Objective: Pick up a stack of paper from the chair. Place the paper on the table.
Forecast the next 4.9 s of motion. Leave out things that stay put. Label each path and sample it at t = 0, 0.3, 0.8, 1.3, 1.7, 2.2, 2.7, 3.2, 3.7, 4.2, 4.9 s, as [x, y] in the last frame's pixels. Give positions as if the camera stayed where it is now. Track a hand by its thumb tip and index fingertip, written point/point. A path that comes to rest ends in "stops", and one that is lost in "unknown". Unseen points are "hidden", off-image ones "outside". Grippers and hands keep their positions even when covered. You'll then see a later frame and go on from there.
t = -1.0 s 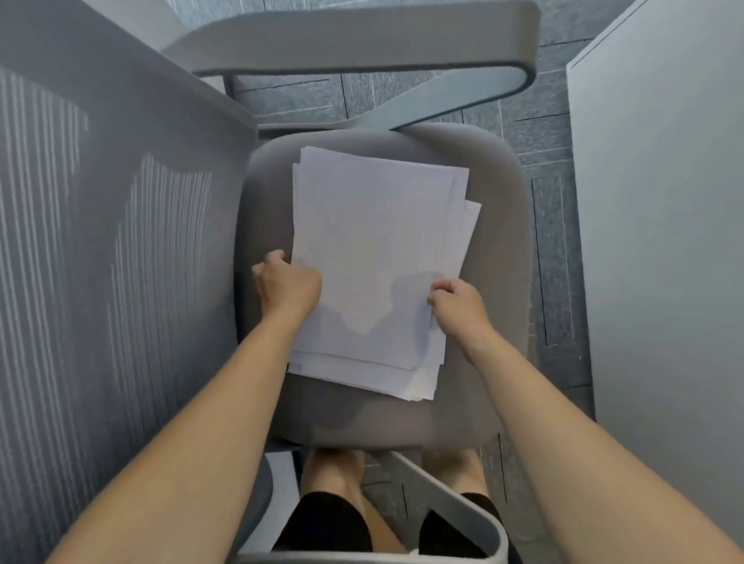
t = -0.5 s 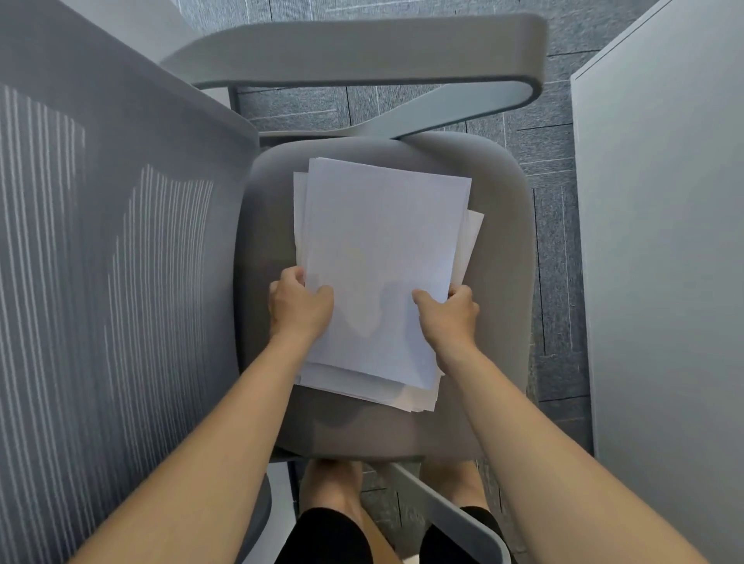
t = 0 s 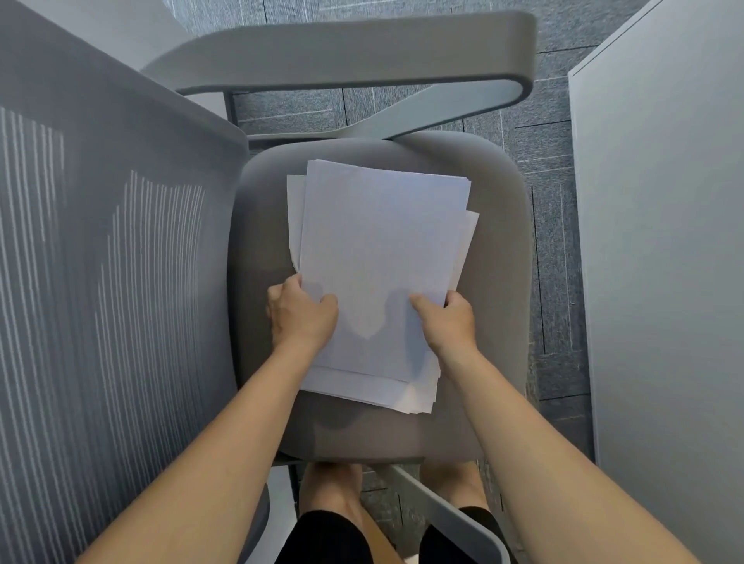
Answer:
stack of white paper: [374, 270] [374, 277] [382, 279] [382, 284] [638, 287] hidden hidden hidden hidden hidden outside
left hand: [325, 294]/[296, 277] [330, 300]/[310, 288] [333, 301]/[300, 286] [333, 299]/[297, 279] [488, 267]/[475, 252] unknown
right hand: [415, 297]/[418, 299] [429, 299]/[430, 309] [428, 296]/[443, 290] [430, 286]/[422, 279] outside unknown

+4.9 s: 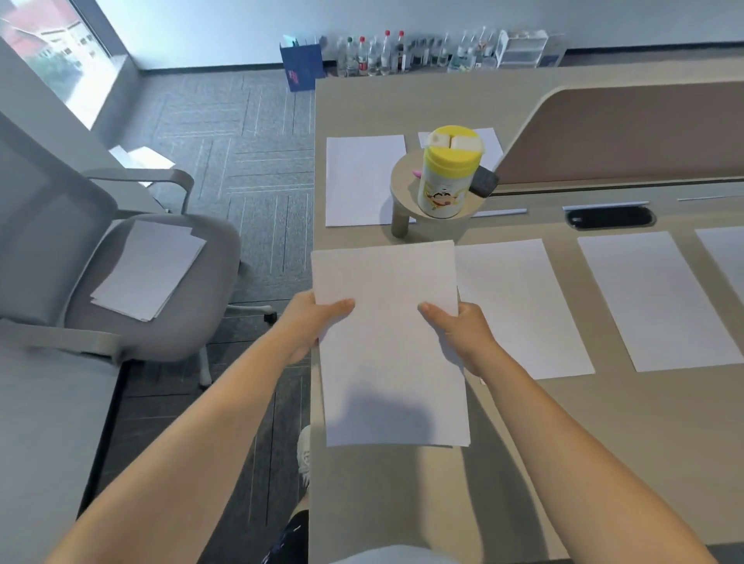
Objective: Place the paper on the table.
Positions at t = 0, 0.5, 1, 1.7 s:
stack of white paper: [389, 343] [387, 324] [384, 313] [379, 314]
left hand: [352, 304]/[352, 297] [332, 305]/[340, 310] [334, 298]/[344, 293] [334, 296]/[338, 290]
right hand: [419, 307]/[419, 305] [410, 287]/[416, 299] [419, 294]/[431, 301] [413, 297]/[427, 302]

